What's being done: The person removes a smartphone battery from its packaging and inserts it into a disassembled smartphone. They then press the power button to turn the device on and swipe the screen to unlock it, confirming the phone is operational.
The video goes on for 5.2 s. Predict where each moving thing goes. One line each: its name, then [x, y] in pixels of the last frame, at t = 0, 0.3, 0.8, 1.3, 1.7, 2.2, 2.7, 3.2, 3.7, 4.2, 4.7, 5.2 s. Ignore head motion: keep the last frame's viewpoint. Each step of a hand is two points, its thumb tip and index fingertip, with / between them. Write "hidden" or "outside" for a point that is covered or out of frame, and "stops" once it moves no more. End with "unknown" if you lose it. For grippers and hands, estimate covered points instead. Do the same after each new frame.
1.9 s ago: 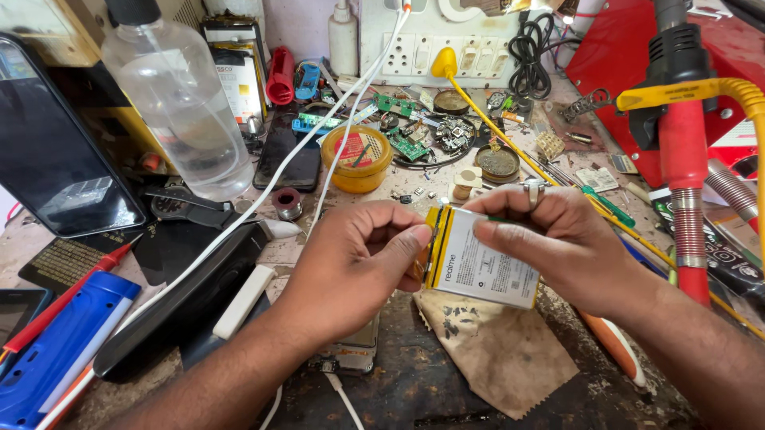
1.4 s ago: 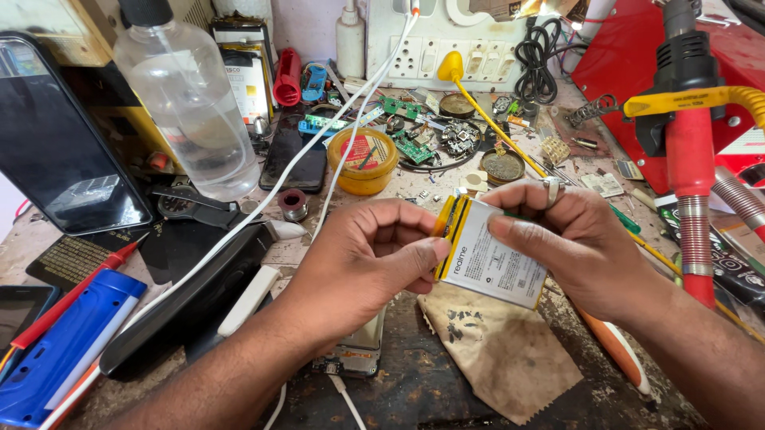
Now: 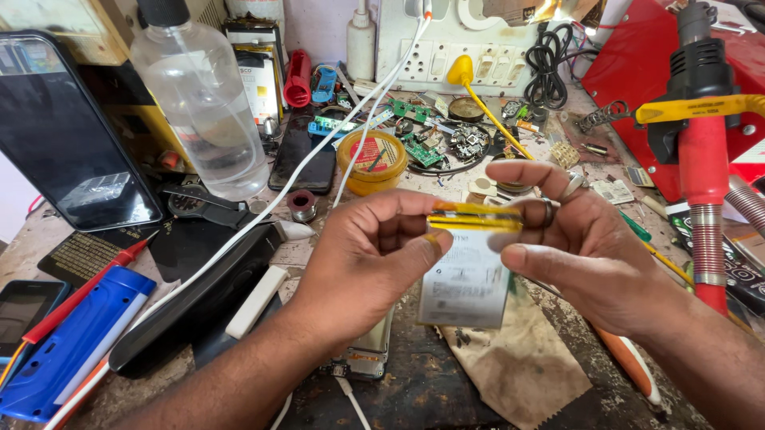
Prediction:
silver Realme battery with yellow edge: [469, 268] [467, 277] [446, 282] [442, 280] [447, 274] [457, 278] [461, 272] [463, 267] [462, 266] [451, 277] stops
left hand: [443, 242]/[449, 212] [452, 245]/[455, 217] [436, 237]/[449, 235] [438, 231]/[445, 249] [435, 239]/[459, 236] [447, 244]/[470, 235] [464, 240]/[472, 229] [453, 232]/[470, 220] [449, 232]/[464, 214] [433, 230]/[450, 222] [439, 234]/[440, 174] [416, 202]/[440, 181]
right hand: [517, 257]/[495, 182] [509, 261]/[488, 221] [491, 270]/[469, 230] [473, 272]/[454, 233] [479, 269]/[471, 243] [485, 243]/[480, 223] [497, 235]/[491, 198] [508, 226]/[498, 171] [503, 224]/[501, 175] [492, 247]/[476, 228] [497, 249]/[478, 232] [498, 252]/[485, 237]

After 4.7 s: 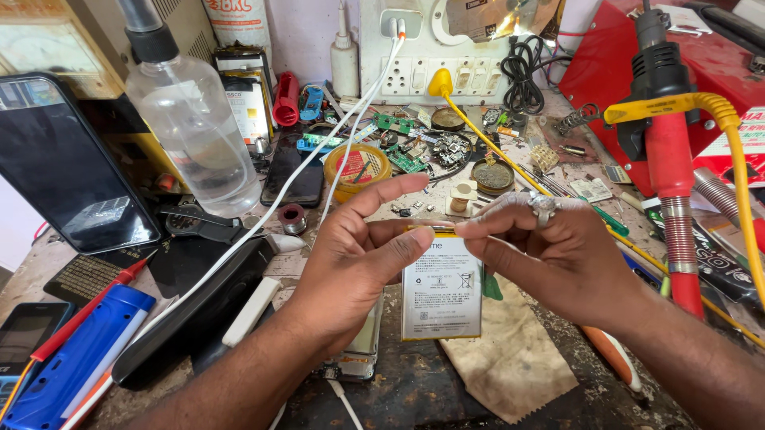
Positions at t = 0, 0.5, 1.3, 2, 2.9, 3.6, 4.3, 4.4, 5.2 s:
silver Realme battery with yellow edge: [442, 284] [444, 281] [459, 269] [474, 270] [468, 253] [456, 250] [436, 256] [434, 258] [431, 245]
left hand: [425, 238]/[424, 181] [400, 208]/[425, 187] [419, 226]/[436, 202] [457, 249]/[462, 247] [451, 252]/[459, 234] [451, 243]/[454, 223] [448, 248]/[458, 222] [449, 247]/[453, 229] [439, 239]/[441, 228]
right hand: [483, 250]/[464, 235] [484, 252]/[470, 239] [482, 234]/[491, 166] [487, 233]/[494, 190] [501, 230]/[510, 179] [485, 238]/[479, 220] [485, 241]/[480, 231] [483, 242]/[481, 232] [475, 249]/[468, 233]

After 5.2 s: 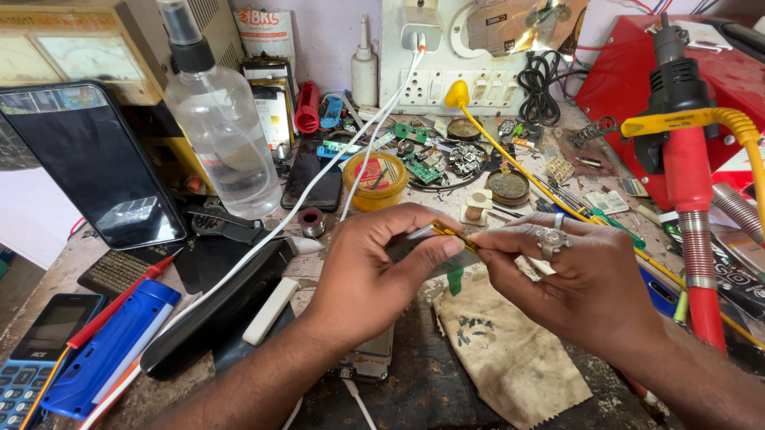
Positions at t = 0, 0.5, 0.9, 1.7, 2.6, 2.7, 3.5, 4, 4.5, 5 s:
silver Realme battery with yellow edge: [445, 252] [438, 242] [396, 233] [414, 231] [447, 263] [449, 272] [477, 224] [464, 281] [456, 287] [456, 290]
left hand: [454, 246]/[456, 235] [438, 231]/[440, 221] [376, 193]/[370, 175] [403, 196]/[403, 176] [466, 262]/[473, 233] [466, 276]/[475, 243] [458, 283]/[454, 286] [454, 253]/[475, 239] [454, 254]/[466, 242] [456, 272]/[459, 260]
right hand: [489, 257]/[482, 241] [498, 253]/[489, 223] [596, 373]/[561, 322] outside [485, 270]/[486, 247] [487, 276]/[489, 252] [503, 265]/[516, 267] [496, 269]/[506, 253] [524, 240]/[499, 246] [503, 267]/[493, 256]

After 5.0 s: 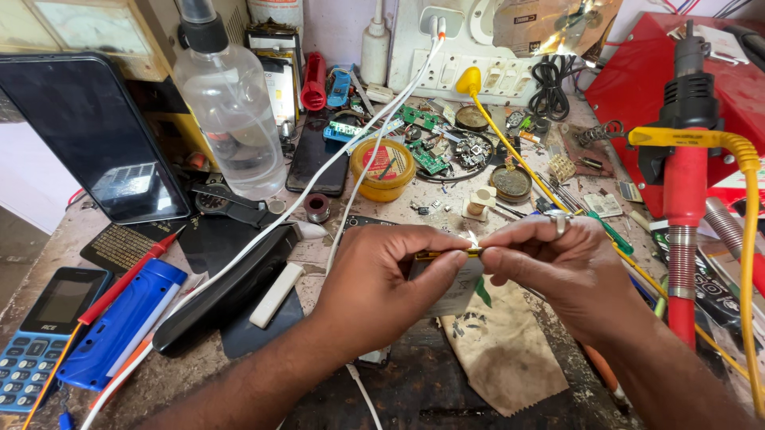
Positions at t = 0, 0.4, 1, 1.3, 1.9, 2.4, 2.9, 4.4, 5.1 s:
silver Realme battery with yellow edge: [451, 279] [454, 247] [493, 230] [464, 247] [475, 248] [464, 258] [465, 247] [517, 303] [470, 244]
disassembled black smartphone: [373, 352] [373, 352] [365, 289] [356, 288] [367, 292] [383, 292] [406, 278] [455, 213] [469, 224]
left hand: [453, 265]/[457, 252] [402, 175]/[428, 172] [359, 265]/[331, 251] [368, 270]/[314, 272] [391, 308]/[315, 209] [369, 282]/[334, 271] [392, 270]/[382, 227] [429, 238]/[445, 198] [435, 242]/[452, 207]
right hand: [497, 260]/[488, 249] [488, 246]/[476, 240] [498, 238]/[499, 202] [468, 250]/[457, 224] [470, 251]/[480, 206] [456, 262]/[465, 217] [468, 240]/[467, 219] [529, 257]/[511, 258] [492, 233]/[494, 213]

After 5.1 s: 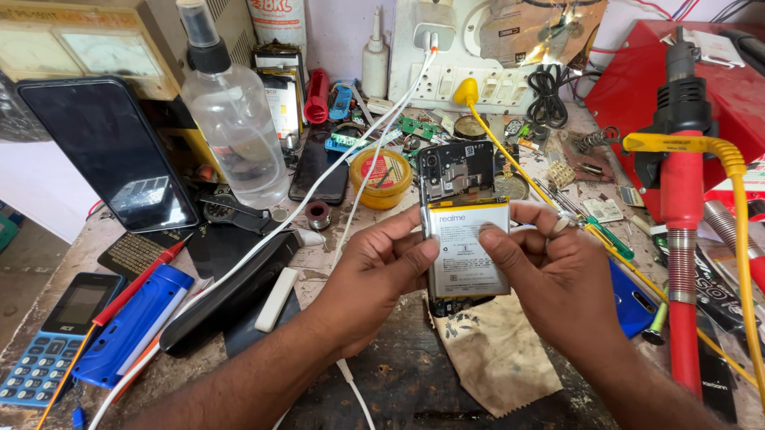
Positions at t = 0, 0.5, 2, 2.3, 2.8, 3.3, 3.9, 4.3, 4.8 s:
silver Realme battery with yellow edge: [470, 250] [453, 255] [446, 243] [455, 246] [429, 253] [435, 269] [441, 258] [442, 271] [457, 282]
disassembled black smartphone: [463, 228] [449, 233] [442, 227] [448, 226] [420, 234] [426, 251] [432, 237] [435, 248] [452, 258]
left hand: [434, 247]/[451, 213] [422, 243]/[437, 216] [413, 236]/[428, 219] [420, 241]/[434, 214] [423, 235]/[419, 206] [436, 254]/[428, 218] [432, 247]/[429, 215] [443, 261]/[439, 225] [463, 280]/[463, 237]
right hand: [491, 239]/[494, 219] [507, 279]/[480, 219] [489, 259]/[486, 226] [470, 266]/[479, 207] [484, 262]/[465, 213] [488, 243]/[483, 234] [517, 228]/[475, 233] [472, 265]/[466, 256] [495, 248]/[488, 216]

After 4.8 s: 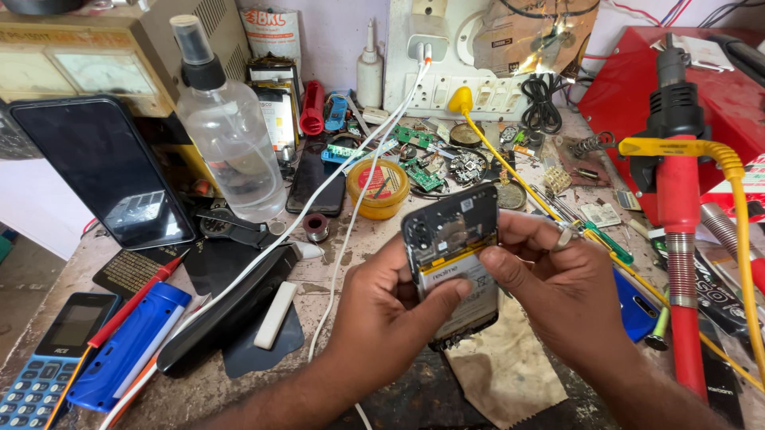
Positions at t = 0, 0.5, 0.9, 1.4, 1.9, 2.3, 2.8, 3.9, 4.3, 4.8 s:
silver Realme battery with yellow edge: [458, 290] [458, 293] [459, 294] [459, 302] [460, 307] [466, 315] [455, 309] [430, 297] [433, 271] [459, 252]
disassembled black smartphone: [452, 266] [458, 265] [460, 267] [458, 276] [458, 281] [463, 289] [448, 290] [424, 276] [422, 255] [449, 234]
left hand: [464, 289]/[462, 246] [466, 299]/[467, 255] [465, 300]/[466, 258] [464, 306]/[472, 258] [467, 305]/[471, 249] [472, 315]/[473, 259] [454, 288]/[449, 237] [437, 266]/[433, 218] [429, 237]/[419, 201] [451, 273]/[403, 172]
right hand: [494, 256]/[487, 223] [502, 263]/[499, 237] [504, 268]/[499, 242] [499, 272]/[494, 253] [502, 255]/[486, 242] [498, 256]/[483, 248] [495, 261]/[488, 239] [452, 278]/[436, 236] [421, 331]/[434, 226] [464, 299]/[457, 254]

